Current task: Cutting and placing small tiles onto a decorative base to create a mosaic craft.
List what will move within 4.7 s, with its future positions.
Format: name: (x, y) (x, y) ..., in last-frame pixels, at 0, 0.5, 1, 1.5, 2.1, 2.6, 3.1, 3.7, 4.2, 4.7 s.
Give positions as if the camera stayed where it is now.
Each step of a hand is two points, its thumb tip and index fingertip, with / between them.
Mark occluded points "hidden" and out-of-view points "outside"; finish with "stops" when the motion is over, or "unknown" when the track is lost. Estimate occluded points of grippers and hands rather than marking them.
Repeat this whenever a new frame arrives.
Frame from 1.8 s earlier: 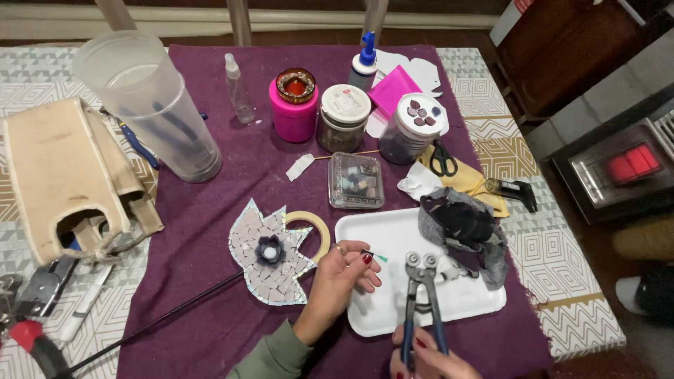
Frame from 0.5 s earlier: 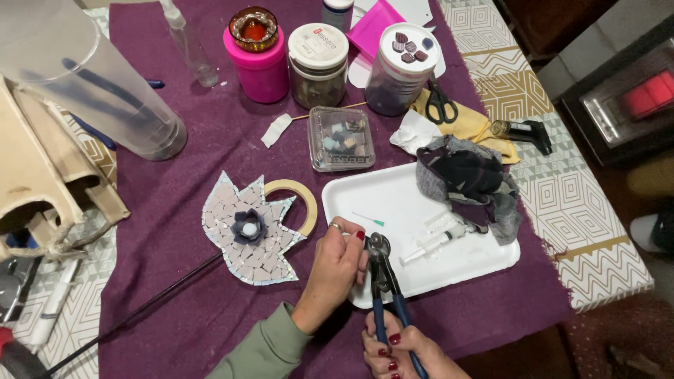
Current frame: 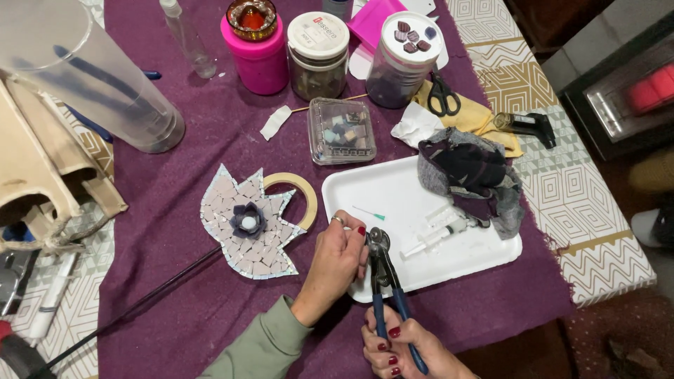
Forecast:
right hand: (396, 334)/(375, 329) (397, 329)/(379, 329) (394, 327)/(380, 327) (400, 326)/(379, 326) (402, 334)/(376, 330) (403, 333)/(376, 330) (402, 331)/(385, 329) (412, 320)/(375, 322) (413, 326)/(373, 325) (409, 334)/(375, 331)

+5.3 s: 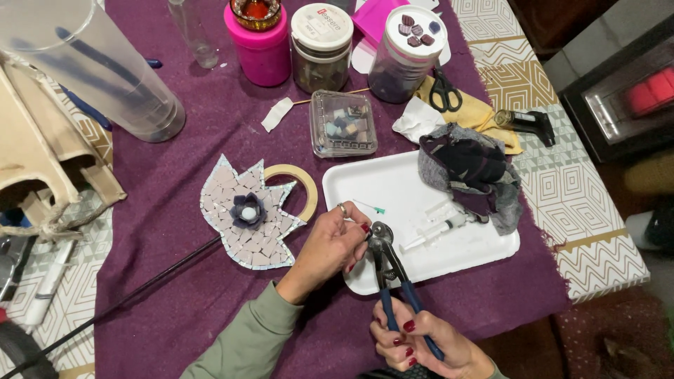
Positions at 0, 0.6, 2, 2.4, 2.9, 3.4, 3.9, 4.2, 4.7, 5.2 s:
right hand: (416, 321)/(385, 324) (411, 323)/(390, 321) (407, 322)/(380, 318) (406, 321)/(382, 317) (405, 325)/(381, 318) (406, 325)/(376, 321) (406, 324)/(382, 320) (403, 322)/(384, 321) (406, 318)/(372, 318) (403, 320)/(371, 318)

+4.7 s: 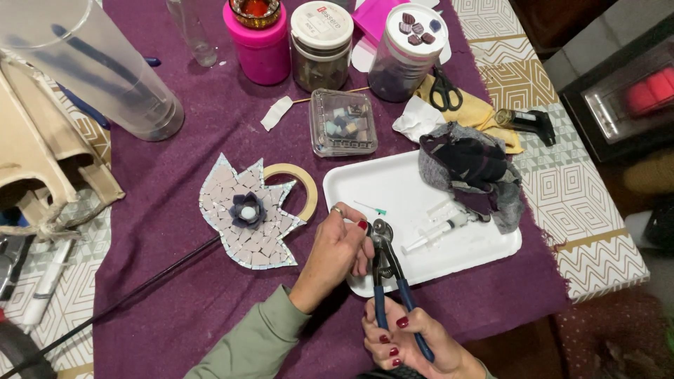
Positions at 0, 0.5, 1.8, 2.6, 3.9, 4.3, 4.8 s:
right hand: (407, 319)/(372, 319) (404, 321)/(371, 319) (407, 320)/(378, 318) (403, 325)/(370, 322) (402, 321)/(371, 323) (402, 320)/(377, 322) (417, 323)/(387, 323)

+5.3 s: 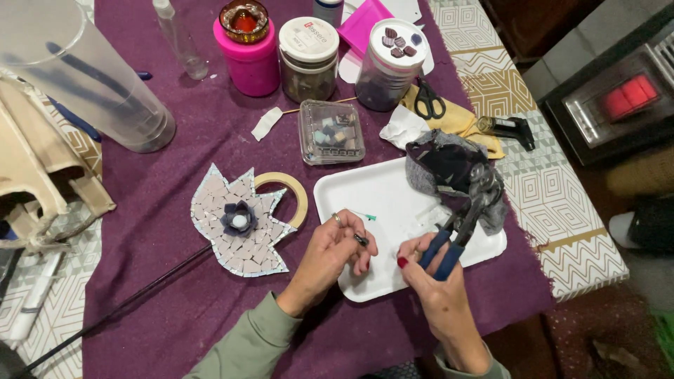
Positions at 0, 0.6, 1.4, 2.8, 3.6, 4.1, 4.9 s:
blue-handled wheeled tile nippers: (464, 219) (440, 201) (475, 200) (392, 277) stops
small dark mosaic tile: (361, 240) (374, 232) (373, 233) stops
left hand: (357, 241)/(360, 234) (367, 232)/(365, 220) (370, 240)/(377, 228) (363, 233)/(364, 234) stops
right hand: (402, 264)/(412, 252) (387, 239)/(402, 229) (412, 239)/(430, 224) (408, 332)/(375, 322) (399, 329)/(388, 330) (403, 332)/(381, 327) (409, 333)/(376, 325)

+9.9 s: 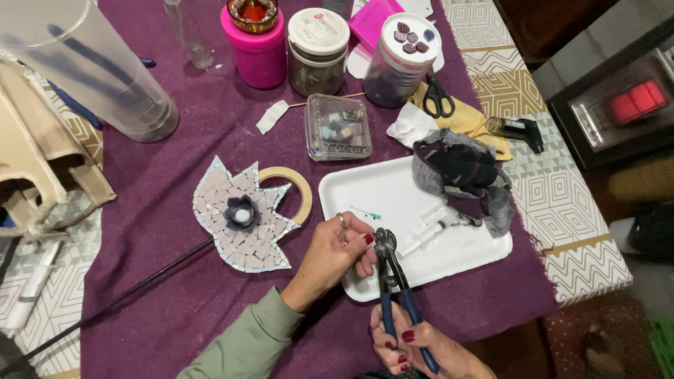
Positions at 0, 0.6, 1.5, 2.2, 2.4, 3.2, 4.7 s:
blue-handled wheeled tile nippers: (393, 278) (393, 278) (394, 276) (394, 277) (393, 277) (409, 274) (392, 275)
right hand: (410, 334)/(377, 327) (411, 334)/(375, 328) (412, 322)/(390, 326) (418, 330)/(375, 325) (413, 328)/(376, 325) (408, 336)/(394, 324) (401, 337)/(377, 323)

